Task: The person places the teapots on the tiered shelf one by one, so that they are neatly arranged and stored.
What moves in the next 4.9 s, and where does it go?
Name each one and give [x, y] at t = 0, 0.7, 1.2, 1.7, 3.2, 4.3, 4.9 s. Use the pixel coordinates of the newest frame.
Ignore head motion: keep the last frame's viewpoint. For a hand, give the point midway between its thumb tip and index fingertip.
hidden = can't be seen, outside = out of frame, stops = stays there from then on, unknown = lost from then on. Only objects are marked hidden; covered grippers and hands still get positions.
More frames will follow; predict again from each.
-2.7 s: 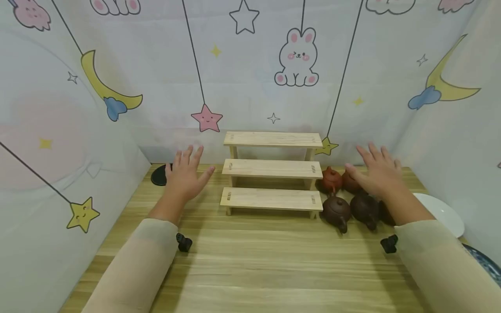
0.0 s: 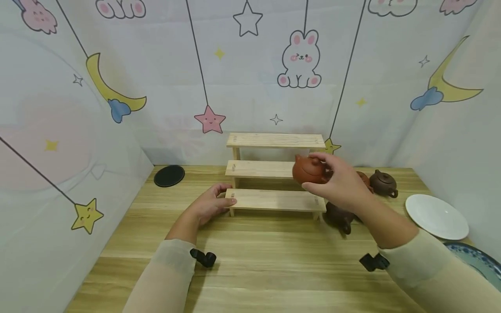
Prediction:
red clay teapot: [309, 170] [260, 130] [254, 131] stops
round dark brown teapot: [370, 207] [370, 207] [370, 207] [370, 207] [368, 207] [370, 194] [319, 154]
right hand: [300, 169] [253, 131] [246, 130] [257, 128] [361, 198] [361, 188] [315, 150]

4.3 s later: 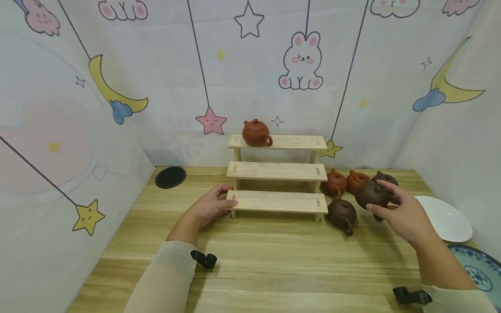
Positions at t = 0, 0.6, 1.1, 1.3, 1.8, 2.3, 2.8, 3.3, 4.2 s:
round dark brown teapot: [372, 196] [321, 156] [299, 133] stops
right hand: [363, 189] [316, 152] [294, 129] [291, 128] [290, 129] [302, 130] [328, 165] [340, 185] [332, 205]

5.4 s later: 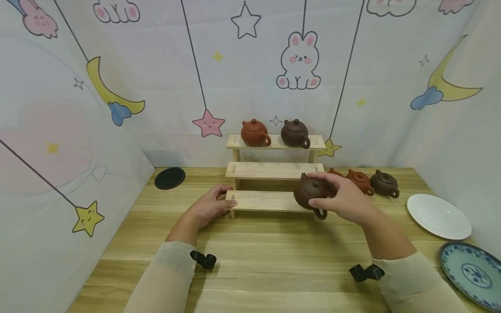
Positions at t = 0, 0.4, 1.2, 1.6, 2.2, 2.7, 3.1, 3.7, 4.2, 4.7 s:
round dark brown teapot: [311, 192] [272, 179] [252, 164] stops
squat dark brown teapot: [384, 183] [384, 183] [384, 183] [384, 183] [384, 183] [384, 183] [384, 183] [383, 182] [385, 181] [373, 172]
right hand: [302, 187] [263, 174] [244, 161] [247, 160] [291, 172] [354, 181] [384, 175] [379, 176] [380, 176] [368, 168]

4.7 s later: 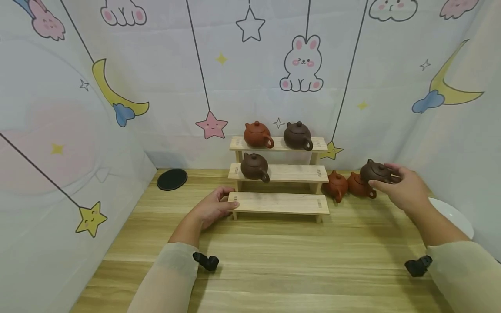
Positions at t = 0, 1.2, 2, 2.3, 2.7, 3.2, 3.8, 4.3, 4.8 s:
squat dark brown teapot: [376, 174] [300, 169] [293, 167] stops
right hand: [370, 170] [296, 167] [289, 164] [295, 165] [326, 172] [362, 175] [352, 179] [353, 179] [358, 179]

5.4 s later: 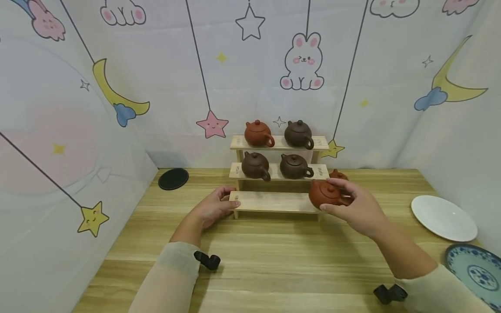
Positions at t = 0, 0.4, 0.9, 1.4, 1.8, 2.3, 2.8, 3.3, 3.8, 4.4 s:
squat red clay teapot: [325, 195] [281, 201] [260, 199] stops
right hand: [317, 191] [274, 198] [252, 195] [248, 193] [255, 194] [295, 195] [328, 188] [331, 179] [328, 177] [334, 177]

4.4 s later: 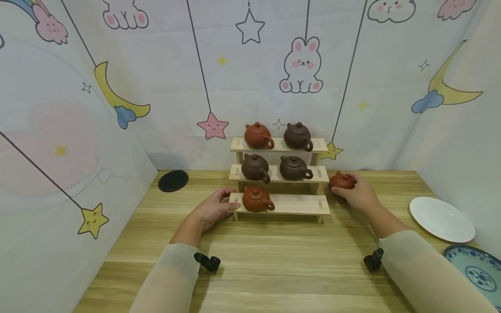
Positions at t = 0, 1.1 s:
red clay teapot: [341, 183] [343, 200]
right hand: [333, 179] [335, 194]

